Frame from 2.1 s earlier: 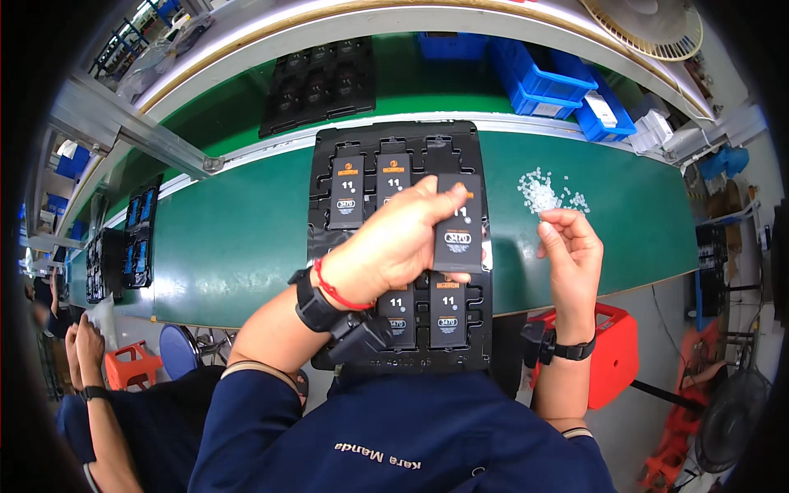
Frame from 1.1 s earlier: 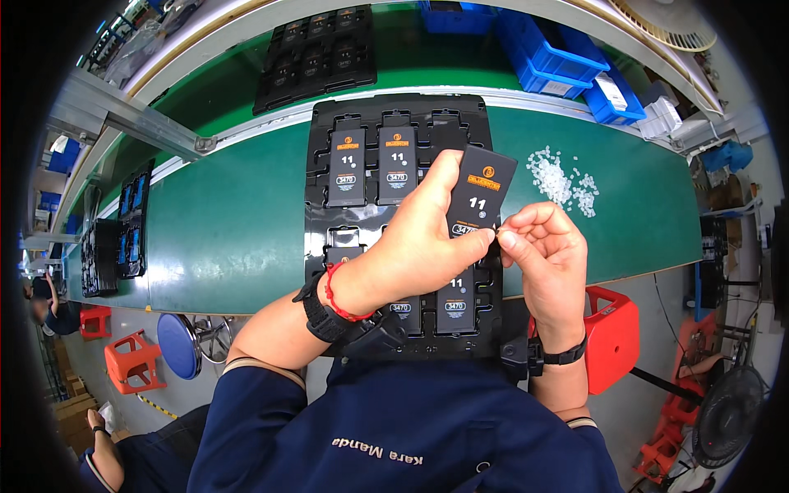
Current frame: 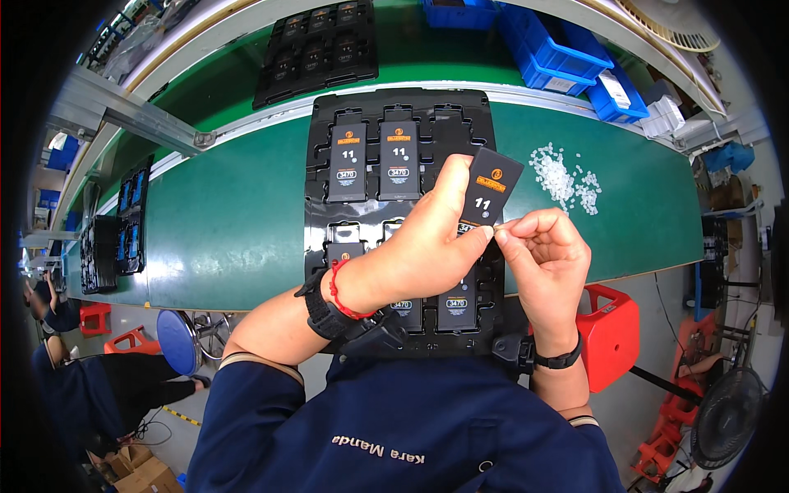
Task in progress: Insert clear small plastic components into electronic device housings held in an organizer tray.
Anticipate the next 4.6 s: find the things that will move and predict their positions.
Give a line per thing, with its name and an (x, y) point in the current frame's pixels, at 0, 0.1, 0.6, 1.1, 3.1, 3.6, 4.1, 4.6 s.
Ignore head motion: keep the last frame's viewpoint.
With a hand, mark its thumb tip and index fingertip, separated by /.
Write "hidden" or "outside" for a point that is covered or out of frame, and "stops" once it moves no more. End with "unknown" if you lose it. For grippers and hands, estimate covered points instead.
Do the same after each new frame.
black phone battery: (483, 203) (486, 205) (445, 149) (453, 155) stops
black phone battery: (456, 299) (456, 299) (456, 299) (456, 299) (488, 232) (495, 225) (492, 220) (489, 219)
left hand: (486, 227)/(495, 172) (487, 228)/(495, 179) (458, 147)/(457, 127) (452, 157)/(429, 106) (500, 226)/(501, 215) (510, 251)/(510, 199) (504, 248)/(506, 193) (504, 247)/(503, 193)
right hand: (503, 234)/(514, 231) (502, 236)/(514, 232) (539, 226)/(547, 218) (551, 241)/(557, 239) (559, 241)/(553, 225) (529, 253)/(522, 241) (511, 253)/(514, 242) (510, 252)/(513, 243)

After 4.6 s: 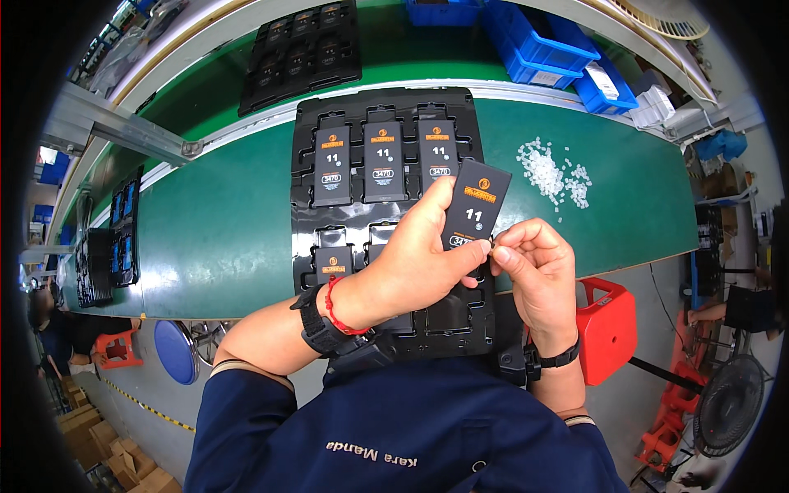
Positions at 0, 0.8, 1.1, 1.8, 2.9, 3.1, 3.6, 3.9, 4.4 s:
black phone battery: (473, 218) (478, 227) (478, 229) (480, 235) (465, 222) (456, 257) (443, 289) stops
left hand: (492, 246)/(489, 191) (483, 251)/(493, 189) (480, 252)/(494, 189) (479, 257)/(494, 202) (473, 231)/(475, 191) (460, 251)/(467, 213) (434, 298)/(448, 240) (435, 310)/(456, 256) (381, 268)/(375, 240)
right hand: (498, 250)/(502, 242) (496, 254)/(500, 248) (498, 254)/(505, 253) (497, 256)/(505, 253) (536, 225)/(539, 218) (566, 219)/(571, 215) (561, 221)/(567, 224) (567, 218)/(572, 223) (563, 222)/(566, 215)

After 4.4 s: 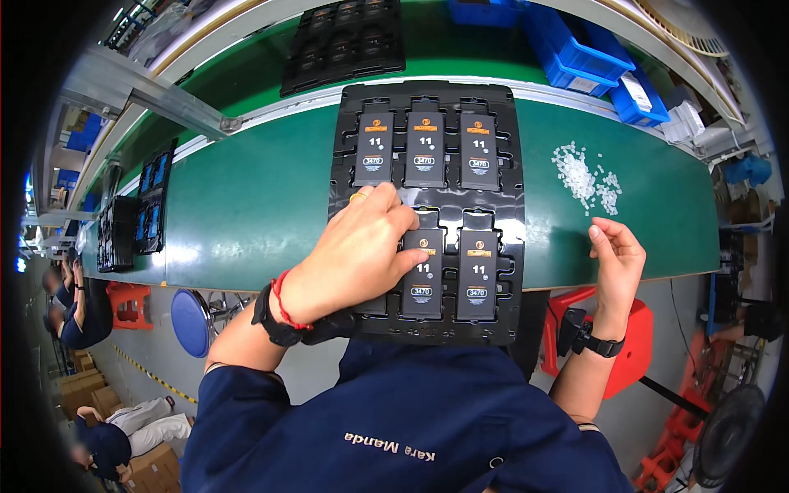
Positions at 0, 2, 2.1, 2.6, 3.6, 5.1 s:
black phone battery: (423, 274) (484, 220) (485, 220) (483, 220) (487, 224) (423, 275)
left hand: (415, 253)/(411, 226) (500, 245)/(496, 188) (501, 245)/(497, 190) (500, 246)/(497, 191) (498, 248)/(502, 190) (428, 279)/(434, 229)
right hand: (592, 227)/(595, 220) (512, 251)/(518, 240) (512, 251)/(518, 242) (512, 254)/(516, 245) (514, 250)/(517, 240) (590, 217)/(591, 213)

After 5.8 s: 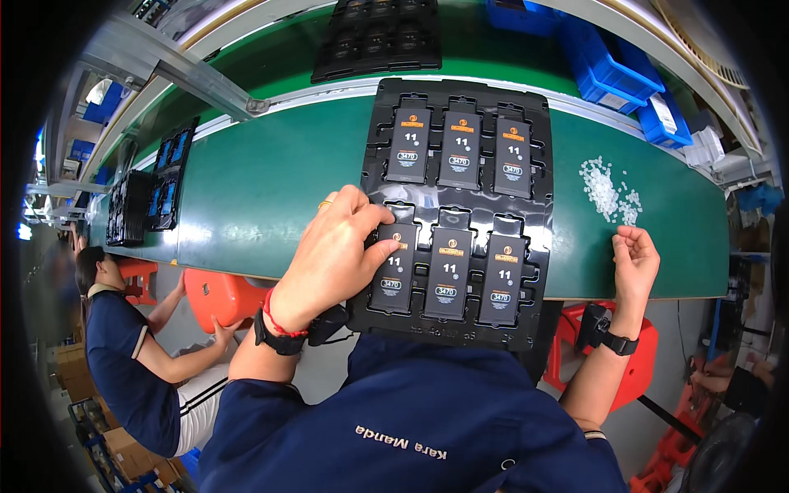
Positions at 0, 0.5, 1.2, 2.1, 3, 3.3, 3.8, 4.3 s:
black phone battery: (393, 267) (422, 242) (511, 215) (516, 235) (516, 234) (516, 232) (521, 245) (516, 232)
left hand: (387, 242)/(385, 215) (432, 240)/(445, 208) (530, 243)/(521, 194) (513, 258)/(527, 210) (515, 259)/(530, 215) (513, 259)/(534, 209) (507, 263)/(526, 221) (514, 257)/(533, 212)
right hand: (618, 236)/(617, 233) (581, 248)/(581, 230) (539, 256)/(546, 234) (533, 261)/(543, 257) (536, 262)/(541, 261) (531, 266)/(539, 261) (532, 267)/(537, 261) (534, 262)/(540, 250)

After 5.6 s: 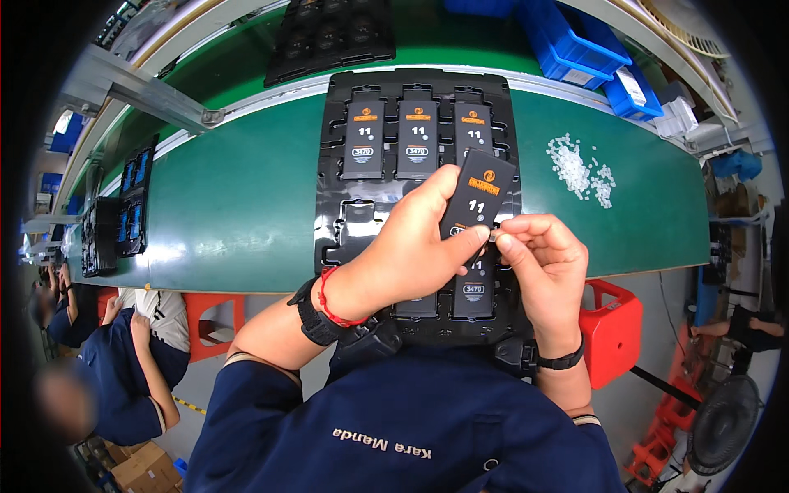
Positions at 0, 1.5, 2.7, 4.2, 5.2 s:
black phone battery: (475, 279) (487, 279) (369, 33) (374, 28) (374, 28)
black phone battery: (417, 306) (422, 274) (333, 38) (338, 33) (338, 33)
black phone battery: (476, 207) (354, 272) (302, 47) (304, 41) (304, 41)
black plastic organizer tray: (417, 198) (411, 208) (335, 42) (344, 24) (344, 24)
black phone battery: hidden hidden (476, 144) (476, 144) (523, 155)
left hand: (486, 230)/(491, 186) (335, 254)/(318, 199) (291, 46)/(290, 36) (453, 120)/(448, 100) (522, 126)/(533, 132)
right hand: (505, 240)/(509, 227) (513, 285)/(532, 249) (490, 273)/(492, 262) (573, 225)/(574, 221) (588, 201)/(590, 200)

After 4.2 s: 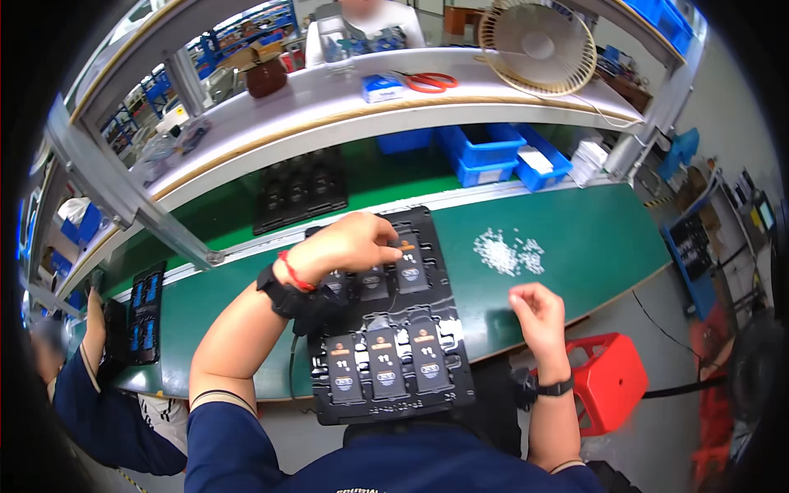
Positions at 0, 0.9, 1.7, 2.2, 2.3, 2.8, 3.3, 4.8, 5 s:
black phone battery: (409, 263) (437, 261) (459, 289) (462, 291) (464, 292) (474, 302) (466, 297) (410, 264) (410, 264)
left hand: (391, 249)/(386, 234) (433, 240)/(446, 241) (477, 308)/(471, 270) (478, 312)/(475, 271) (474, 315)/(477, 273) (470, 322)/(476, 283) (474, 320)/(475, 275) (386, 253)/(382, 239) (369, 254)/(364, 235)
right hand: (510, 299)/(510, 296) (524, 275)/(525, 274) (495, 312)/(494, 305) (486, 315)/(494, 303) (485, 317)/(494, 306) (485, 320)/(495, 314) (484, 320)/(490, 315) (516, 274)/(518, 273) (518, 279)/(519, 276)

